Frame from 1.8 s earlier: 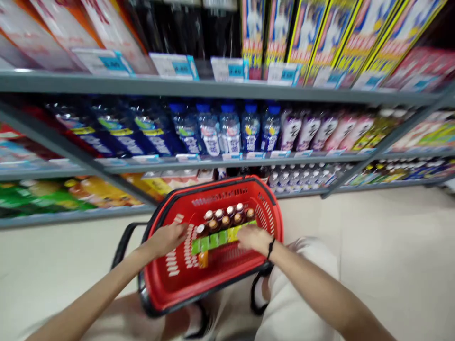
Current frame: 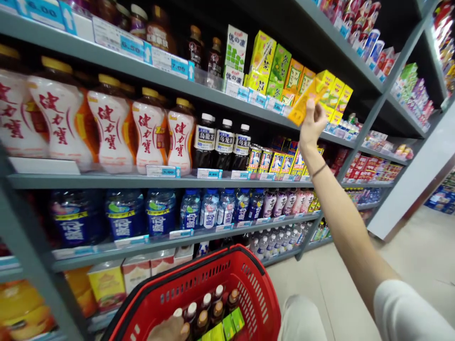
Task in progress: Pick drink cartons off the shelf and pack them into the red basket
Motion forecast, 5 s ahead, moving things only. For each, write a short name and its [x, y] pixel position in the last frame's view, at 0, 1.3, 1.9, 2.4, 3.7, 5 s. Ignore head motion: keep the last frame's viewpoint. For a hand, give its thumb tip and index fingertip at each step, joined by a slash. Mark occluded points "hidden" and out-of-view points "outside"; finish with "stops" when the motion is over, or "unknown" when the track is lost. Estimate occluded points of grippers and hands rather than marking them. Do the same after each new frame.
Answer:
orange-yellow tea carton with green-framed label: hidden [209, 303] [214, 294] [214, 292] [218, 284] [217, 288]

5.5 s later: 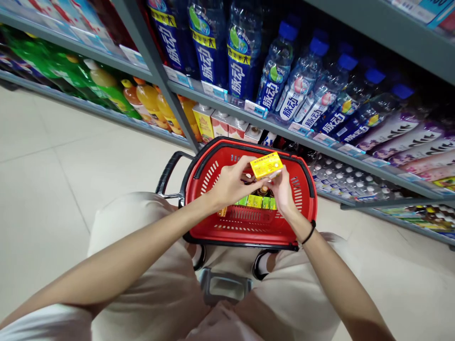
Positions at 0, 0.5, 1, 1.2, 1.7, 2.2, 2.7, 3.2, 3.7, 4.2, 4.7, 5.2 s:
orange-yellow tea carton with green-framed label: [267, 166] [261, 164] [263, 170] [263, 170] [275, 173] [269, 174] [262, 174] [267, 177] [262, 181] [259, 180] [273, 174] [274, 187]
left hand: [266, 183]/[259, 164] [263, 173]/[254, 162] [263, 170]/[259, 159] [262, 171]/[256, 156] [264, 172]/[263, 165] [269, 199]/[275, 160] [262, 191]/[270, 161] [261, 192]/[270, 165] [265, 180]/[266, 162] [264, 169]/[255, 157] [254, 159]/[256, 157] [249, 157]/[253, 161]
right hand: [279, 165]/[267, 165] [255, 181]/[263, 171] [259, 176]/[262, 171] [262, 172]/[259, 171] [286, 160]/[267, 167] [256, 184]/[279, 168] [259, 187]/[272, 166] [258, 187]/[265, 178] [254, 183]/[263, 176] [255, 177]/[259, 173] [289, 161]/[256, 171] [288, 177]/[256, 178]

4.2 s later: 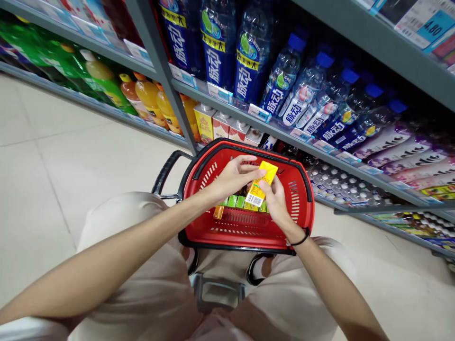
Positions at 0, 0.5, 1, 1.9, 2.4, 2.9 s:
orange-yellow tea carton with green-framed label: [262, 184] [276, 178] [277, 190] [254, 192] [231, 215] [227, 215]
left hand: [268, 173]/[258, 160] [258, 163]/[259, 160] [254, 160]/[257, 165] [253, 207]/[258, 186] [230, 222]/[233, 214] [231, 220]/[232, 212]
right hand: [258, 180]/[261, 177] [292, 166]/[258, 174] [293, 182]/[258, 182] [252, 205]/[256, 188] [265, 202]/[266, 199] [270, 207]/[272, 202]

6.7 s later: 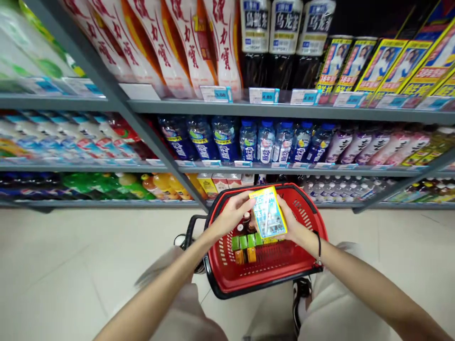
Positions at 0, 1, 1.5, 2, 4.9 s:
yellow drink carton with blue panel: [269, 213] [276, 225] [271, 222] [269, 222] hidden
left hand: [257, 200]/[262, 200] [268, 238]/[274, 217] [267, 225]/[261, 215] [263, 211]/[258, 217] unknown

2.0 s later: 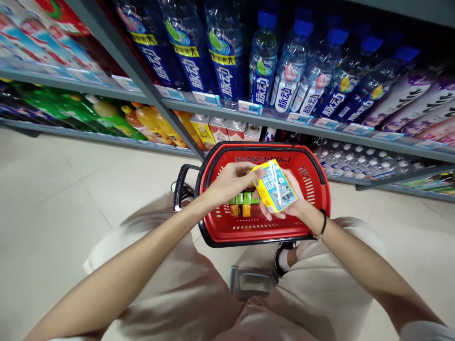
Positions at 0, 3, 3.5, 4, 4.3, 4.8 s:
yellow drink carton with blue panel: [274, 187] hidden hidden [253, 213] stops
yellow drink carton with red panel: hidden hidden hidden hidden [273, 166] [272, 179]

